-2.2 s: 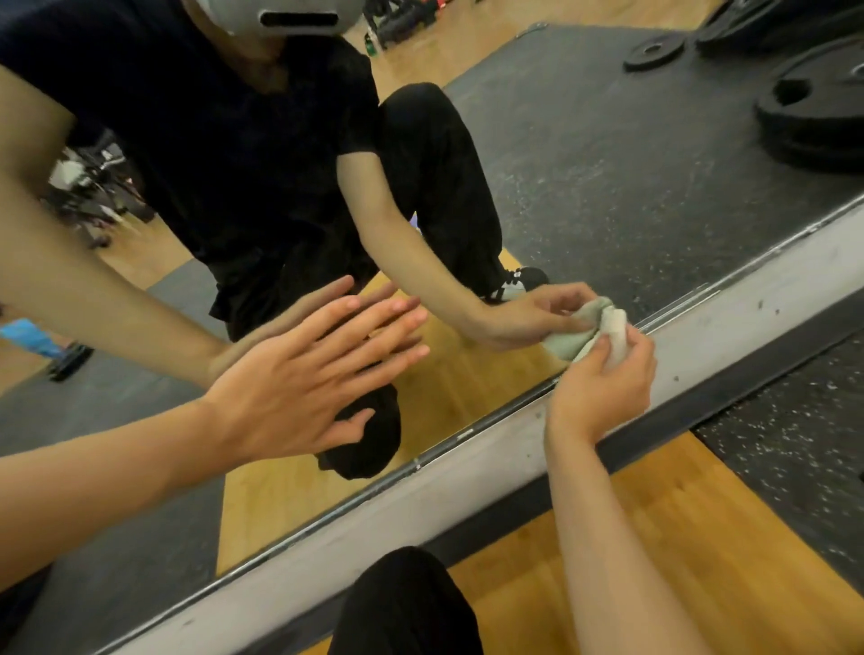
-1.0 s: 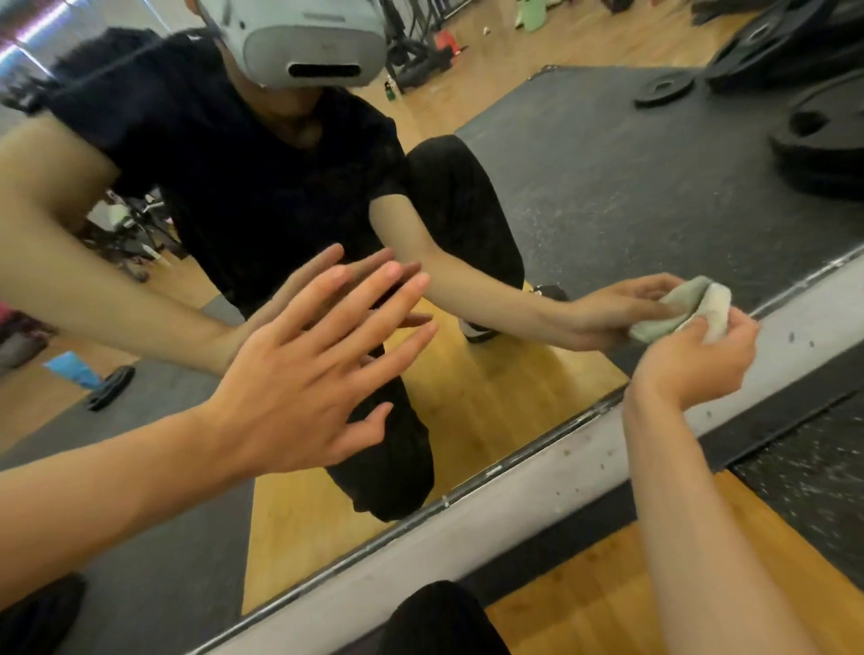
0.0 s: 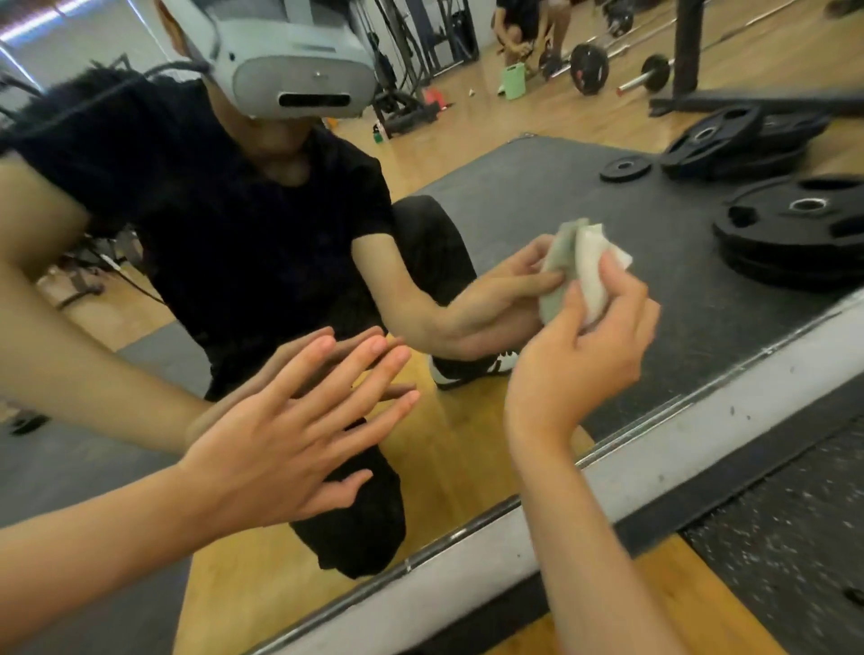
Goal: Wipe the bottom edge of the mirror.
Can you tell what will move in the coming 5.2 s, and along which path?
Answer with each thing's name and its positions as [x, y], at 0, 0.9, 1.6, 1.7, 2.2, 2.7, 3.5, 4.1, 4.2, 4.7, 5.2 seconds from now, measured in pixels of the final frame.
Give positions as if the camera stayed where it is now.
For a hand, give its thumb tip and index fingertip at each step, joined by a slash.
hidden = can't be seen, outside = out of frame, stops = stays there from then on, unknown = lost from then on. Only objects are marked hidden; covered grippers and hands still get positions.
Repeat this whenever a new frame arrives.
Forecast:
crumpled white cloth: [594, 267] [238, 104] [571, 65] [373, 62] [304, 172] [645, 288] [622, 384] [623, 408] [661, 389] [632, 411] [618, 417]
left hand: [366, 456]/[398, 369] [374, 451]/[383, 378] [363, 452]/[405, 374] [362, 457]/[392, 386] [355, 462]/[370, 402] [361, 448]/[399, 367] [512, 424]/[552, 342] [537, 437]/[567, 338] [540, 437]/[568, 336] [536, 443]/[573, 341] [529, 421]/[576, 338]
right hand: [576, 285]/[597, 252] [334, 122]/[294, 71] [576, 77]/[598, 24] [394, 103]/[388, 40] [379, 204]/[368, 143] [636, 302]/[649, 279] [622, 386]/[631, 376] [629, 404]/[632, 398] [666, 390]/[668, 378] [631, 418]/[629, 414] [617, 427]/[616, 419]

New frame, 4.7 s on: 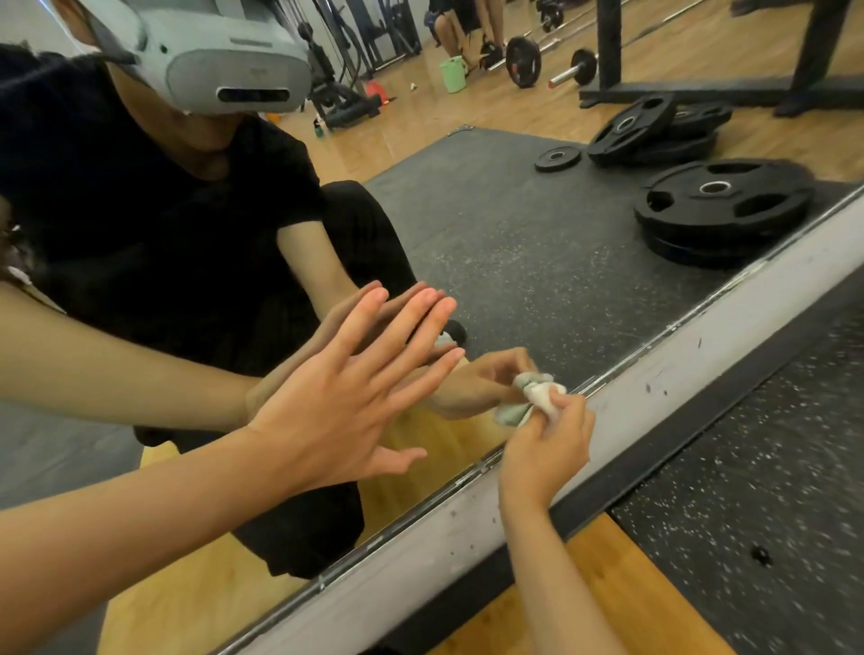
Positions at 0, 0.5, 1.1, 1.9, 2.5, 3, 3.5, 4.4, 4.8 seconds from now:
crumpled white cloth: [543, 398] [529, 406] [562, 379] [619, 347] [654, 311] [634, 325] [625, 336] [627, 306] [627, 295]
left hand: [432, 442]/[459, 330] [425, 419]/[461, 327] [423, 413]/[457, 327] [395, 398]/[442, 328] [454, 373]/[479, 286] [445, 386]/[467, 290] [445, 388]/[469, 291] [450, 368]/[476, 289] [452, 374]/[479, 291]
right hand: [543, 405]/[540, 401] [529, 415]/[527, 407] [558, 389]/[557, 380] [607, 359]/[618, 343] [650, 330]/[653, 311] [636, 337]/[634, 324] [622, 348]/[626, 333] [620, 317]/[650, 294] [627, 306]/[658, 281]

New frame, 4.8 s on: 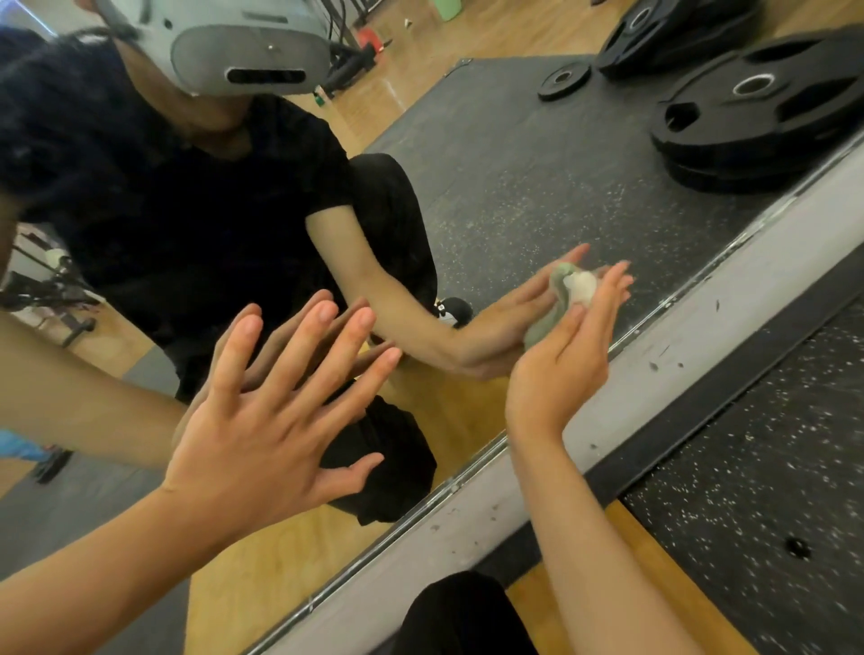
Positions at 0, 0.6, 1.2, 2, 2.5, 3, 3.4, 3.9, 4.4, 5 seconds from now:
crumpled white cloth: [581, 290] [526, 288] [466, 312] [501, 197] outside outside outside [439, 159] [424, 163] [264, 241]
left hand: [371, 420]/[381, 329] [365, 435]/[370, 331] [367, 441]/[371, 334] [151, 391]/[128, 249] [179, 397]/[124, 247] [176, 410]/[105, 254] [179, 411]/[108, 257] [177, 401]/[100, 246] [174, 393]/[102, 245] [176, 395]/[96, 241]
right hand: [580, 306]/[619, 267] [506, 307]/[551, 266] [455, 324]/[487, 278] [504, 214]/[545, 159] outside outside outside [438, 188]/[474, 106] [423, 206]/[449, 125] [275, 267]/[256, 211]

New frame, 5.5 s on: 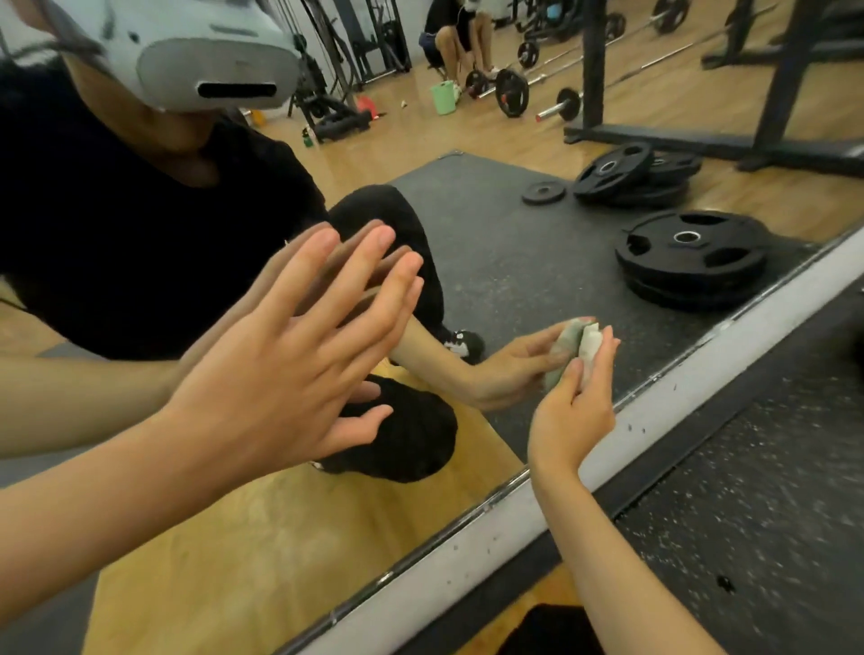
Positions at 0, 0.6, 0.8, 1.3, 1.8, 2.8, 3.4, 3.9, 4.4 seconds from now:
crumpled white cloth: [589, 350] [620, 374] [625, 371] [620, 386] [652, 358] [712, 305] [701, 296] [730, 296] [725, 289]
left hand: [390, 388]/[393, 258] [569, 378]/[619, 312] [577, 369]/[614, 299] [557, 365]/[600, 300] [559, 372]/[607, 299] [571, 358]/[612, 292] [583, 372]/[613, 298] [572, 370]/[621, 296] [572, 371]/[621, 296]
right hand: [584, 361]/[615, 329] [612, 389]/[628, 360] [628, 380]/[649, 355] [614, 399]/[640, 368] [645, 372]/[671, 347] [706, 318]/[736, 298] [694, 307]/[724, 287] [724, 303]/[756, 288] [717, 299]/[749, 278]

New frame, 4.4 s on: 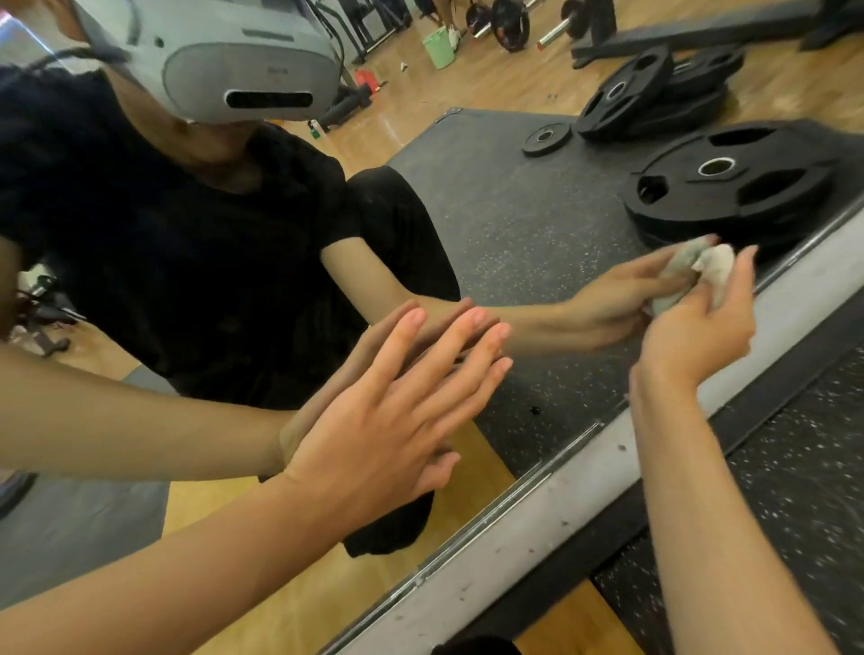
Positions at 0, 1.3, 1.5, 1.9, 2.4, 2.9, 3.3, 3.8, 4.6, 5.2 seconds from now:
crumpled white cloth: [714, 270] [544, 161] [365, 252] [268, 196] [261, 216] [289, 180] outside [191, 25] outside outside
left hand: [463, 439]/[500, 341] [298, 422]/[276, 281] [288, 420]/[265, 288] [282, 421]/[255, 290] [288, 425]/[264, 290] [287, 422]/[266, 287] [280, 417]/[267, 274] [297, 405]/[249, 263] [301, 399]/[254, 271] [288, 395]/[255, 277]
right hand: [701, 289]/[750, 250] [547, 199]/[597, 124] [377, 264]/[391, 195] [277, 219]/[224, 132] [303, 230]/[262, 133] [320, 203]/[278, 69] outside [234, 62]/outside outside outside

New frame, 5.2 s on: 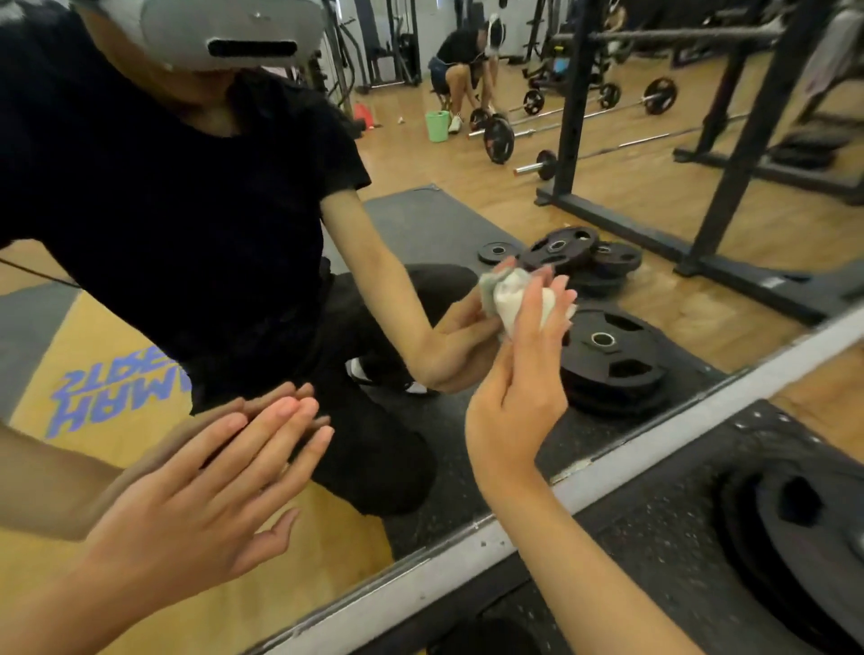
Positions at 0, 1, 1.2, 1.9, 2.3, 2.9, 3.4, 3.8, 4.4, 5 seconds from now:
crumpled white cloth: [524, 305] [680, 231] [562, 317] [577, 216] [684, 219] [593, 282] [593, 305] [686, 260] [570, 376] [546, 412]
left hand: [286, 481]/[303, 400] [437, 373]/[467, 294] [442, 375]/[471, 295] [438, 372]/[479, 298] [438, 371]/[481, 296] [443, 382]/[481, 299] [476, 417]/[514, 338] [468, 418]/[503, 338] [466, 414]/[510, 340] [473, 421]/[515, 355]
right hand: [518, 328]/[542, 283] [667, 265]/[711, 221] [571, 318]/[577, 283] [576, 243]/[581, 190] [667, 250]/[716, 200] [577, 313]/[612, 268] [583, 332]/[611, 291] [667, 290]/[699, 263] [562, 396]/[589, 367] [531, 430]/[563, 404]

